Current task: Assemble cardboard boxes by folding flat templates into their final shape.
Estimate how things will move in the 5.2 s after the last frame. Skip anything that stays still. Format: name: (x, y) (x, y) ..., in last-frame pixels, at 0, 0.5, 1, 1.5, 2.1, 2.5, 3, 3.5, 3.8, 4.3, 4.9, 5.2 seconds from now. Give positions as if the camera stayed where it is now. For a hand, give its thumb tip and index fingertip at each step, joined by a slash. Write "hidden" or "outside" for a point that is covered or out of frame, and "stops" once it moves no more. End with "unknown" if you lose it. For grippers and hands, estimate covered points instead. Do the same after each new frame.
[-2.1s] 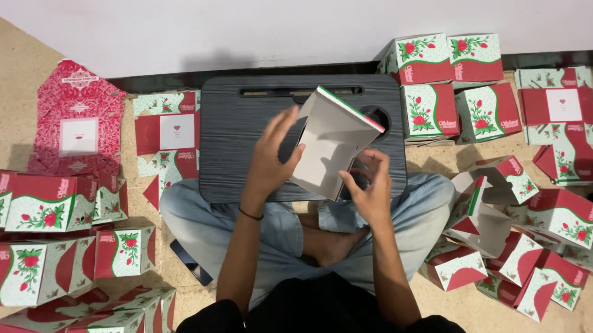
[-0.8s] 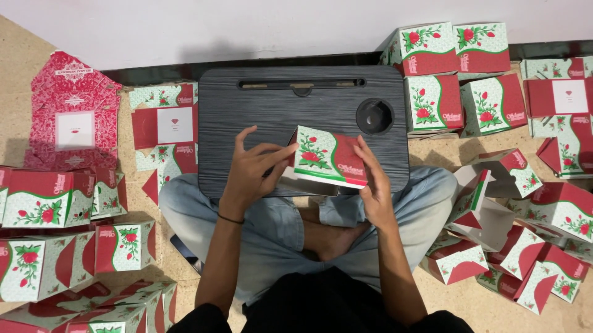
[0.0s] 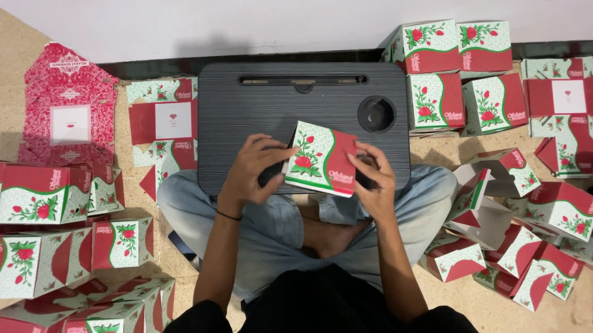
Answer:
red and mint rose-print box: (322, 159) (319, 155) (318, 155) (321, 157) (320, 151) (143, 205) (112, 253) stops
rose-print box template with grey inside: (165, 133) (165, 133) (165, 133) (165, 133) (165, 133) (165, 133) (165, 133) (165, 133) (165, 133) (170, 136) (116, 136) (62, 110)
left hand: (286, 176)/(296, 152) (295, 184)/(297, 164) (299, 182)/(300, 165) (293, 185)/(297, 177) (320, 199)/(297, 142) (196, 204)/(128, 236) (124, 245)/(102, 265) (131, 229)/(129, 228) (160, 174)/(149, 168) (172, 182)/(153, 173) (113, 165)/(115, 164) (119, 161)/(110, 173)
right hand: (342, 176)/(349, 155) (337, 190)/(342, 163) (335, 192)/(343, 170) (344, 188)/(341, 174) (355, 165)/(371, 145) (352, 168)/(369, 147) (347, 168)/(362, 149) (347, 167)/(362, 149) (348, 168)/(361, 151) (350, 168)/(362, 153) (352, 169)/(363, 153) (354, 167)/(365, 153)

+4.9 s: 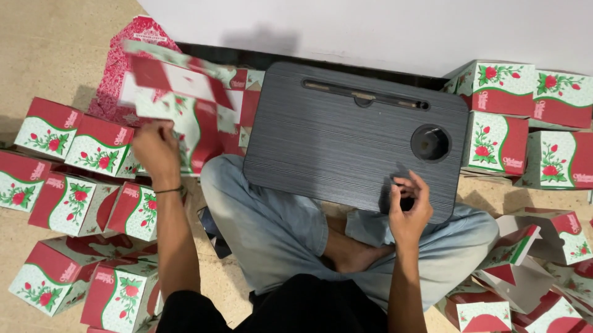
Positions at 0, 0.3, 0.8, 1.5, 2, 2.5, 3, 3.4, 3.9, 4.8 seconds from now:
rose-print box template with grey inside: (181, 104) (155, 67) (295, 122) (318, 145) (317, 131) (321, 129) (318, 132) (318, 136) (320, 120) (323, 123)
left hand: (169, 129)/(171, 129) (183, 126)/(173, 135) (276, 159)/(292, 169) (256, 171)/(283, 162) (375, 175)/(371, 150) (374, 160)/(372, 146) (373, 163)/(373, 145) (325, 199)/(338, 181) (340, 160)/(324, 143) (333, 148)/(325, 137)
right hand: (395, 184)/(411, 172) (398, 184)/(413, 172) (403, 192)/(446, 178) (382, 202)/(377, 195) (382, 171)/(392, 182) (373, 164)/(403, 165) (394, 167)/(404, 169) (397, 173)/(380, 171) (355, 165)/(378, 162) (367, 163)/(396, 158)

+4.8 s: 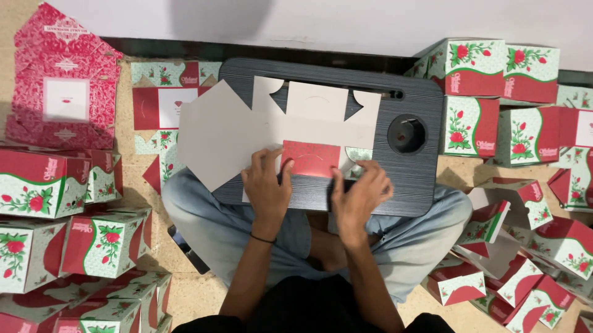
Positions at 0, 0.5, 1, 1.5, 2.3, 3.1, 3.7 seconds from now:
rose-print box template with grey inside: (276, 137) (282, 142) (353, 157) (345, 150) (350, 141) (351, 136) (354, 135)
left hand: (293, 161)/(282, 150) (298, 174)/(279, 158) (333, 226)/(340, 189) (326, 183)/(322, 172) (322, 224)/(322, 177) (301, 167)/(257, 142) (295, 165)/(278, 143)
right hand: (330, 172)/(359, 164) (357, 182)/(372, 180) (440, 189)/(456, 191) (374, 179)/(392, 173) (349, 172)/(346, 175) (313, 176)/(341, 169) (315, 169)/(335, 171)

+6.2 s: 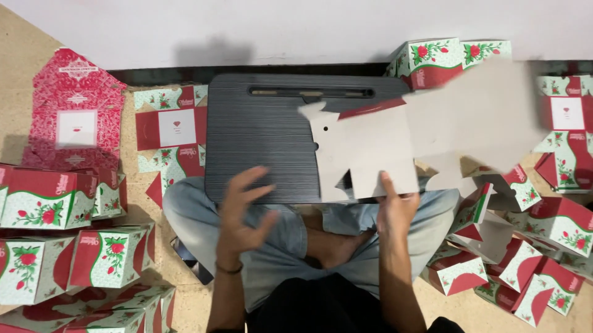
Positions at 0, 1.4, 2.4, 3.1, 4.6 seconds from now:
rose-print box template with grey inside: (422, 134) (380, 148) (352, 160) (355, 153) (295, 153)
left hand: (274, 211)/(269, 189) (309, 165)/(297, 147) (293, 191)/(297, 181) (307, 169)/(302, 167) (303, 173)/(283, 167)
right hand: (385, 172)/(395, 169) (313, 174)/(330, 168) (340, 189)/(338, 183) (320, 173)/(351, 149) (308, 174)/(324, 158)

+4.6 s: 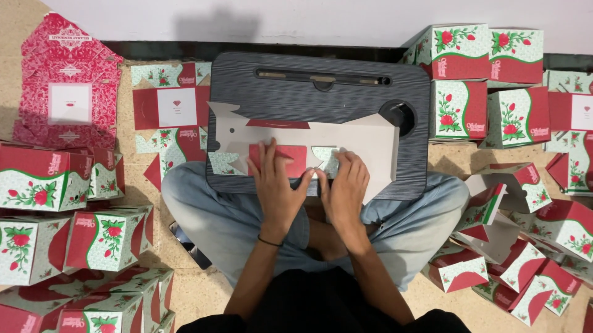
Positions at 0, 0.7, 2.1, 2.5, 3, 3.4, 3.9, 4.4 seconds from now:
rose-print box template with grey inside: (306, 148) (279, 147) (287, 161) (282, 220) (273, 176) (287, 158) stops
left hand: (313, 170)/(292, 163) (278, 170)/(298, 168) (311, 205)/(309, 203) (241, 216)/(244, 227) (186, 183)/(180, 169) (312, 194)/(303, 168) (326, 178)/(316, 181) (332, 183)/(326, 186)
right hand: (318, 171)/(337, 155) (331, 192)/(332, 185) (385, 178)/(388, 164) (372, 195)/(388, 167) (373, 187)/(373, 186) (380, 188)/(374, 186) (370, 187)/(376, 184) (345, 188)/(343, 185)

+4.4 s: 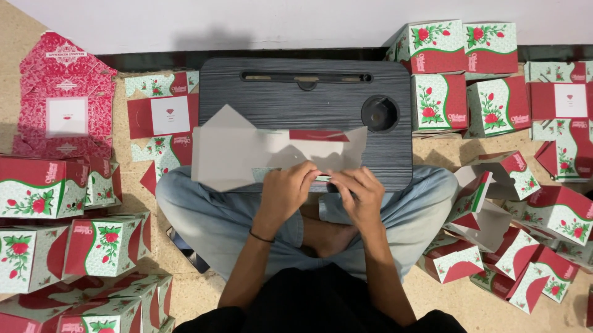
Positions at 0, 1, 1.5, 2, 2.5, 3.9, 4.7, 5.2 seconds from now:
rose-print box template with grey inside: (278, 154) (277, 145) (294, 134) (276, 128) (303, 151) (356, 147) stops
left hand: (319, 173)/(314, 176) (287, 171)/(291, 169) (305, 180)/(320, 174) (249, 175)/(244, 138) (283, 181)/(277, 176) (311, 173)/(309, 174) (302, 182)/(297, 184) (307, 179)/(309, 175)
right hand: (332, 177)/(330, 174) (331, 175)/(327, 174) (328, 180)/(325, 178) (319, 226)/(313, 222) (312, 209)/(306, 208) (339, 177)/(332, 178) (330, 177)/(326, 178) (332, 181)/(322, 180)

